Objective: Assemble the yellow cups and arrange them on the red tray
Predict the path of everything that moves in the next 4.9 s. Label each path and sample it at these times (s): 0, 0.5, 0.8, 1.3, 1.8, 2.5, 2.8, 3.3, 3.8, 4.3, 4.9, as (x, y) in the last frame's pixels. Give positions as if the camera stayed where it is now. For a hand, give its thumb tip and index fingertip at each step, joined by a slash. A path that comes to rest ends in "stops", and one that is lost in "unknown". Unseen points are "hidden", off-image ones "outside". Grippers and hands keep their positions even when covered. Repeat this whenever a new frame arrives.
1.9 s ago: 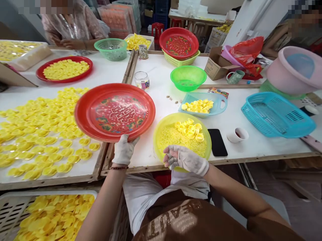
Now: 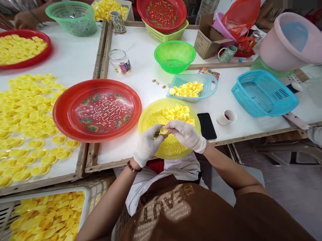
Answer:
small yellow cup: (164, 131) (152, 126) (163, 126) (168, 129) (168, 128) (153, 122) (128, 115) (130, 115) stops
small yellow cup: hidden hidden hidden hidden hidden hidden hidden hidden (154, 120) (166, 127) (166, 128)
left hand: (165, 135)/(164, 129) (156, 129)/(151, 121) (168, 130)/(166, 123) (173, 133)/(171, 128) (172, 132)/(168, 128) (155, 125)/(151, 117) (129, 117)/(127, 112) (145, 113)/(145, 107) (157, 124)/(153, 116) (167, 131)/(165, 125) (167, 131)/(167, 125)
right hand: (172, 130)/(166, 132) (161, 132)/(166, 137) (177, 96)/(174, 110) (174, 99)/(172, 112) (175, 100)/(172, 111) (170, 122)/(171, 126) (168, 132)/(168, 134) (163, 113)/(164, 112) (161, 135)/(163, 134) (172, 99)/(171, 111) (172, 100)/(171, 111)

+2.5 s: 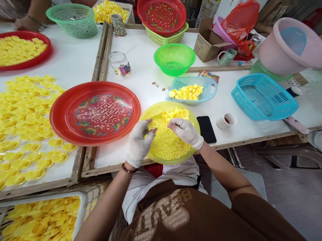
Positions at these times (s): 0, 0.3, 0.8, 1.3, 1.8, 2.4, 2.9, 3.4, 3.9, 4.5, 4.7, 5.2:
small yellow cup: (152, 126) (127, 118) (129, 118) stops
small yellow cup: hidden hidden hidden (153, 124) (165, 131) (165, 132) (163, 130) (132, 121) (125, 123) stops
left hand: (153, 129)/(150, 121) (127, 120)/(125, 115) (143, 116)/(144, 110) (156, 128)/(152, 120) (165, 135)/(164, 129) (166, 135)/(166, 129) (164, 134)/(163, 127) (136, 125)/(132, 120) (129, 123)/(129, 118) (161, 120)/(165, 118) (164, 129)/(167, 125) (163, 129)/(165, 125)
right hand: (168, 126)/(170, 130) (167, 136)/(167, 138) (162, 116)/(163, 115) (160, 139)/(162, 137) (171, 103)/(170, 115) (171, 105)/(170, 115) (173, 113)/(174, 120) (167, 129)/(168, 134) (157, 144)/(161, 143) (179, 101)/(177, 114) (173, 99)/(173, 111) (175, 103)/(174, 112)

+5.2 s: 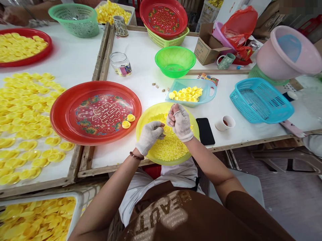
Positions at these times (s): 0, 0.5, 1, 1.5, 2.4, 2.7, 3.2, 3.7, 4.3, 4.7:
small yellow cup: (164, 128) (164, 127) (122, 124) (122, 126) (120, 130) stops
small yellow cup: hidden hidden hidden hidden (166, 130) (165, 130) (146, 127) (111, 131) stops
left hand: (163, 130)/(164, 126) (163, 132)/(163, 122) (128, 127)/(124, 120) (124, 125)/(120, 120) (166, 133)/(165, 129) (166, 134)/(165, 128) (153, 130)/(149, 124) (112, 133)/(111, 130) (166, 120)/(170, 117) (165, 129)/(166, 124)
right hand: (176, 104)/(174, 113) (167, 124)/(168, 126) (158, 136)/(159, 136) (160, 129)/(166, 134) (175, 103)/(170, 114) (178, 103)/(173, 114) (177, 110)/(175, 119) (158, 140)/(160, 140) (171, 119)/(175, 129) (180, 105)/(177, 116)

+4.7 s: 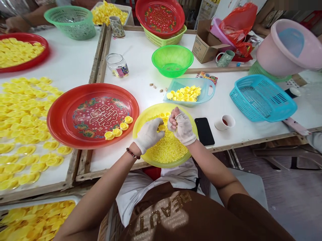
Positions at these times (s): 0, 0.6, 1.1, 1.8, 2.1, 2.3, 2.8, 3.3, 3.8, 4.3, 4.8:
small yellow cup: (162, 128) (163, 134) (164, 136) (111, 126) (101, 136) (100, 136) stops
small yellow cup: hidden hidden hidden hidden hidden hidden hidden (167, 132) (160, 130) (159, 128) (138, 128)
left hand: (162, 131)/(163, 126) (164, 138)/(163, 133) (166, 139)/(165, 134) (116, 129)/(114, 124) (98, 138)/(99, 134) (107, 135)/(105, 132) (169, 128)/(169, 123) (169, 136)/(169, 132) (162, 134)/(161, 128) (158, 133)/(159, 127) (141, 130)/(138, 122)
right hand: (175, 106)/(174, 118) (172, 106)/(171, 117) (172, 108)/(170, 120) (158, 143)/(161, 144) (156, 152)/(159, 147) (154, 150)/(159, 148) (180, 112)/(178, 124) (179, 105)/(173, 118) (166, 123)/(170, 128) (164, 131)/(164, 126) (165, 131)/(164, 130)

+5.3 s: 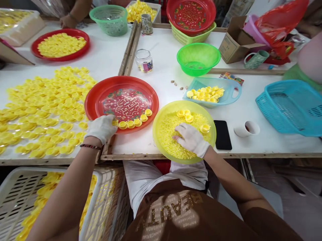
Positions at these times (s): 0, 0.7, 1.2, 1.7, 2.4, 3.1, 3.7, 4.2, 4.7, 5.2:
small yellow cup: hidden hidden (182, 127) (182, 129) (155, 119) (108, 121) stops
small yellow cup: hidden hidden hidden hidden hidden hidden (184, 121) (183, 129) (180, 126) (176, 125)
left hand: (115, 125)/(115, 121) (181, 116)/(181, 112) (182, 131)/(181, 127) (182, 132)/(181, 128) (156, 123)/(152, 118) (140, 112)/(141, 110) (185, 124)/(186, 120) (182, 132)/(183, 118) (176, 131)/(182, 118) (175, 129)/(177, 118)
right hand: (174, 136)/(175, 135) (195, 112)/(195, 120) (196, 100)/(189, 113) (200, 103)/(192, 115) (180, 132)/(182, 135) (172, 142)/(177, 143) (211, 97)/(202, 111) (203, 102)/(193, 115) (177, 127)/(182, 126) (183, 125)/(181, 126)

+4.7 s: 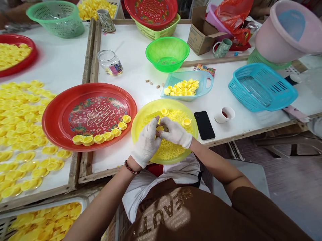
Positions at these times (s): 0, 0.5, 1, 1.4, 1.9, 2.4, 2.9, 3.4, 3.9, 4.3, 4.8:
small yellow cup: (159, 129) (154, 129) (72, 132) (71, 134) stops
small yellow cup: hidden hidden (164, 114) (164, 114) (164, 120) (163, 128) (163, 129) (163, 130) (123, 106) (127, 113) (122, 115)
small yellow cup: (187, 123) (187, 123) (187, 123) (187, 123) (187, 123) (187, 123) (187, 123) (187, 123) (187, 123) (182, 123) (176, 123)
left hand: (157, 134)/(159, 120) (155, 132)/(154, 121) (70, 135)/(75, 132) (106, 121)/(108, 119) (166, 113)/(164, 111) (165, 132)/(164, 126) (165, 133)/(163, 126) (166, 134)/(163, 128) (126, 108)/(125, 103) (126, 111)/(127, 108) (169, 129)/(173, 121)
right hand: (156, 130)/(162, 128) (162, 126)/(161, 128) (161, 131)/(160, 131) (154, 146)/(159, 140) (169, 115)/(174, 125) (174, 95)/(170, 111) (176, 97)/(171, 112) (174, 100)/(171, 114) (161, 122)/(166, 130) (165, 129)/(165, 127) (179, 127)/(174, 120)

